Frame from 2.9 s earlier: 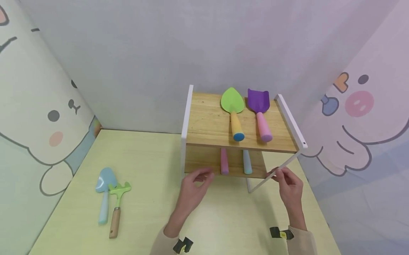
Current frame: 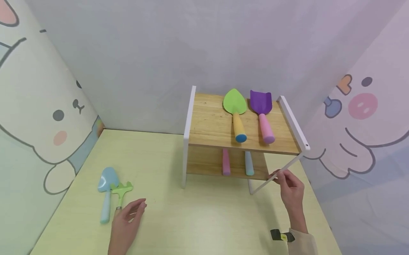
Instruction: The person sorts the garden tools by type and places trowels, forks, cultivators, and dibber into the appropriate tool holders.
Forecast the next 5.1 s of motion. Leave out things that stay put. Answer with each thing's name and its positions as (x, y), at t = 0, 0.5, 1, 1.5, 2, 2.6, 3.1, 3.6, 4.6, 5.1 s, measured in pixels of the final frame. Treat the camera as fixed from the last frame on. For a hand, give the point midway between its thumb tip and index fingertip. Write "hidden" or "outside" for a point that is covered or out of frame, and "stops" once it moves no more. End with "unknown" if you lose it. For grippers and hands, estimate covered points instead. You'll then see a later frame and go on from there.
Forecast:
green hand rake with wooden handle: (119, 207) (119, 207) (119, 207) (119, 207) (122, 207) (124, 207) (130, 209) (138, 207) (157, 210) (169, 210)
left hand: (142, 205) (130, 210) (113, 215) (109, 221) (116, 223) (121, 221) (128, 222) (136, 221) (154, 224) (165, 225)

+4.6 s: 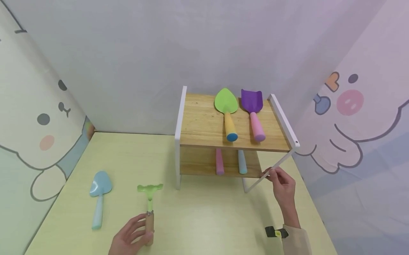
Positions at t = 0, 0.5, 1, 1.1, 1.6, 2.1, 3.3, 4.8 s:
green hand rake with wooden handle: (150, 212) (162, 212) (176, 207) (179, 205) (189, 195) (192, 180) (196, 158) (197, 155)
left hand: (148, 227) (159, 227) (172, 221) (175, 219) (185, 209) (190, 195) (197, 171) (201, 162)

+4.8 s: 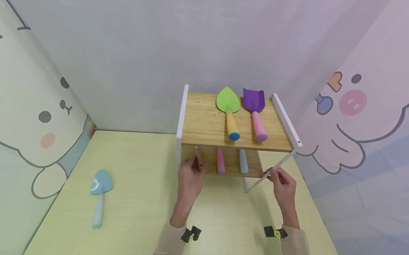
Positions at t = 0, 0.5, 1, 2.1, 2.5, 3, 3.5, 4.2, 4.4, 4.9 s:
left hand: (203, 161) (201, 162) (201, 168) (185, 178) (175, 182) (163, 185) (153, 189) (139, 193) (137, 194) (125, 197)

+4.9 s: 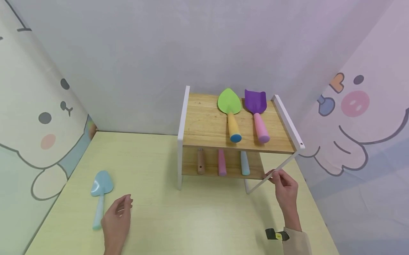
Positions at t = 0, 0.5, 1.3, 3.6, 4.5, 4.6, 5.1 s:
light blue trowel: (102, 197) (102, 197) (102, 197) (115, 202) (125, 197) (126, 196) (129, 191)
left hand: (125, 198) (112, 203) (90, 210) (114, 217) (123, 215) (124, 214) (127, 209)

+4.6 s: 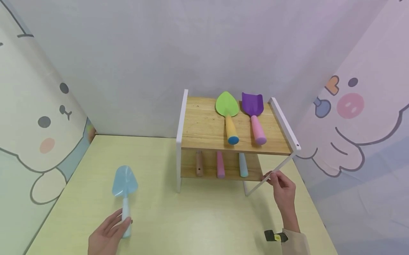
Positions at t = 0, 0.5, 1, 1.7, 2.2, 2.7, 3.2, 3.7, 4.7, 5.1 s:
light blue trowel: (125, 198) (128, 193) (135, 186) (141, 175) (153, 172) (176, 173) (186, 157) (188, 144) (197, 134) (205, 134)
left hand: (123, 217) (126, 211) (132, 205) (136, 196) (147, 196) (168, 197) (181, 183) (184, 167) (198, 146) (204, 139)

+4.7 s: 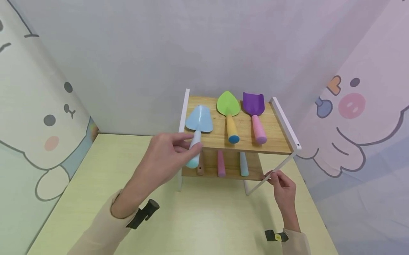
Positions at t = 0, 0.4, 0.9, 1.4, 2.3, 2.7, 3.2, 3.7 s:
light blue trowel: (197, 133) (205, 133) (200, 129) (204, 121) (203, 114) (203, 113) (203, 113) hidden
left hand: (199, 144) (205, 138) (201, 135) (206, 128) (207, 125) stops

